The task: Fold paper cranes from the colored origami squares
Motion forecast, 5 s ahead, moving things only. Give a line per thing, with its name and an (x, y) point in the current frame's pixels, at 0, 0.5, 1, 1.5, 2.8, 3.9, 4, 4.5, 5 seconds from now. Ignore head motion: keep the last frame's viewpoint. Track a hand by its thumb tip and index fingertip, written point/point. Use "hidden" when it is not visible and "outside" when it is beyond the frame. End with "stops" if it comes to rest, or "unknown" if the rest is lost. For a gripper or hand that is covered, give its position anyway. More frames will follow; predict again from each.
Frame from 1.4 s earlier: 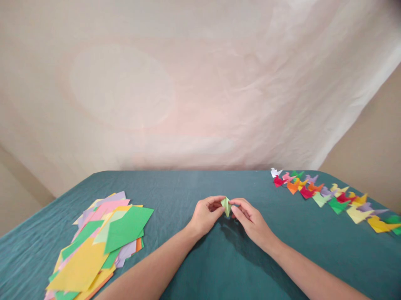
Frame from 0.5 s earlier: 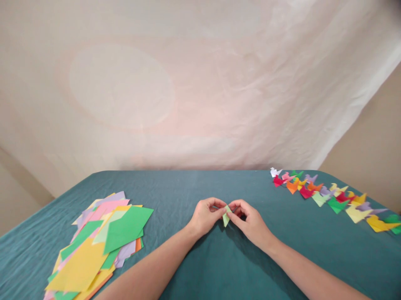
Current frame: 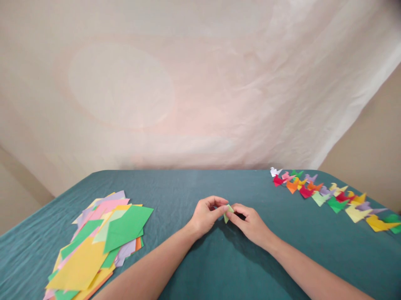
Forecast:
light green folded origami paper: (227, 213) (236, 200) (236, 198) (236, 199) (228, 210) (226, 216) (226, 217) (226, 220) (225, 220)
left hand: (228, 207)/(227, 204) (231, 212)/(232, 206) (233, 213)/(234, 206) (232, 211)/(232, 211) (227, 208)/(227, 203) (222, 208)/(223, 205) (221, 210)/(224, 206) (222, 214)/(224, 212) (220, 218)/(226, 215)
right hand: (228, 212)/(229, 221) (237, 203)/(235, 211) (238, 203)/(235, 211) (238, 202)/(234, 209) (226, 217)/(232, 225) (235, 216)/(224, 210) (234, 218)/(223, 210) (232, 219)/(221, 217) (230, 222)/(224, 218)

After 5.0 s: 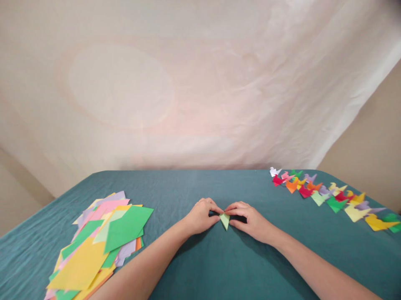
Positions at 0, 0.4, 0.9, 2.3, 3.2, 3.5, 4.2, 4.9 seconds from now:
light green folded origami paper: (225, 220) (224, 220) (225, 219) (224, 217) (225, 213) (223, 212) stops
left hand: (219, 218)/(226, 215) (222, 220)/(226, 216) (223, 214)/(226, 216) (223, 214)/(222, 215) (229, 232)/(231, 217) (237, 243)/(231, 219) (236, 243)/(232, 218) (237, 246)/(231, 218)
right hand: (230, 222)/(223, 218) (229, 221)/(223, 219) (229, 214)/(226, 218) (229, 213)/(231, 216) (229, 213)/(228, 212) (229, 213)/(227, 212) (235, 220)/(229, 220) (234, 221)/(226, 218)

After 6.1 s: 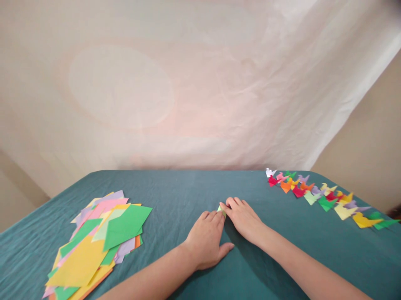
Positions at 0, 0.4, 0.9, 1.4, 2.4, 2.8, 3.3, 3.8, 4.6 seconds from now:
right hand: (228, 212)/(221, 206) (232, 211)/(219, 203) (228, 213)/(219, 207) (231, 212)/(219, 207) (235, 220)/(223, 216) (236, 220)/(223, 216) (231, 217)/(223, 212) (229, 211)/(221, 206) (231, 215)/(218, 209)

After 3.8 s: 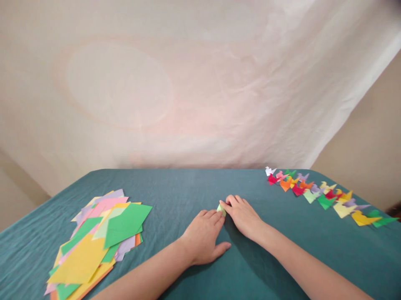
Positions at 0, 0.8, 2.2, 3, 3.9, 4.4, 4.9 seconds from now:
left hand: (231, 247)/(227, 219) (232, 246)/(228, 222) (223, 237)/(223, 218) (223, 233)/(224, 218) stops
right hand: (228, 209)/(220, 204) (230, 213)/(217, 208) (236, 221)/(221, 214) (238, 218)/(221, 214) (233, 218)/(221, 215) stops

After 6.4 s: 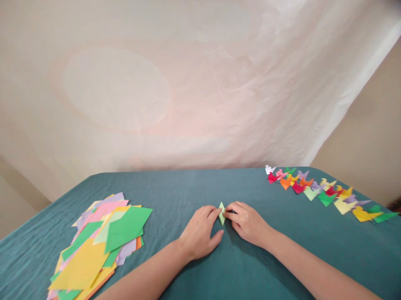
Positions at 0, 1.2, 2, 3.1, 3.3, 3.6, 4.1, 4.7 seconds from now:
left hand: (222, 233)/(226, 213) (220, 232)/(226, 211) (224, 237)/(227, 212) stops
right hand: (232, 219)/(223, 218) (232, 219)/(223, 218) (232, 219)/(223, 218) (235, 215)/(223, 211) (233, 215)/(222, 213) (229, 216)/(224, 215) (230, 218)/(225, 218) (229, 214)/(220, 209)

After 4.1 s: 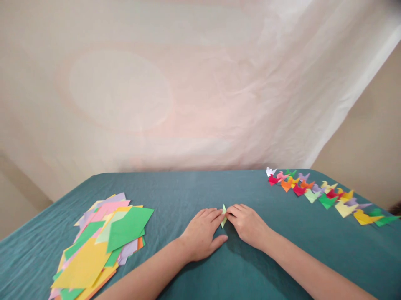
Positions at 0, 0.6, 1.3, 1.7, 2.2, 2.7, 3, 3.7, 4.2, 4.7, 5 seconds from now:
left hand: (228, 239)/(229, 216) (228, 240)/(230, 217) (228, 240)/(229, 218) (228, 239)/(230, 217) (227, 240)/(228, 220) (224, 243)/(230, 224) (219, 246)/(229, 232) (222, 245)/(230, 227) (220, 228)/(223, 212) (220, 229)/(223, 213) (222, 234)/(226, 211)
right hand: (231, 219)/(226, 219) (230, 215)/(221, 210) (229, 213)/(223, 207) (237, 217)/(223, 210) (236, 221)/(227, 218) (237, 221)/(227, 219) (238, 220)/(227, 218) (235, 221)/(223, 215) (236, 220)/(225, 219) stops

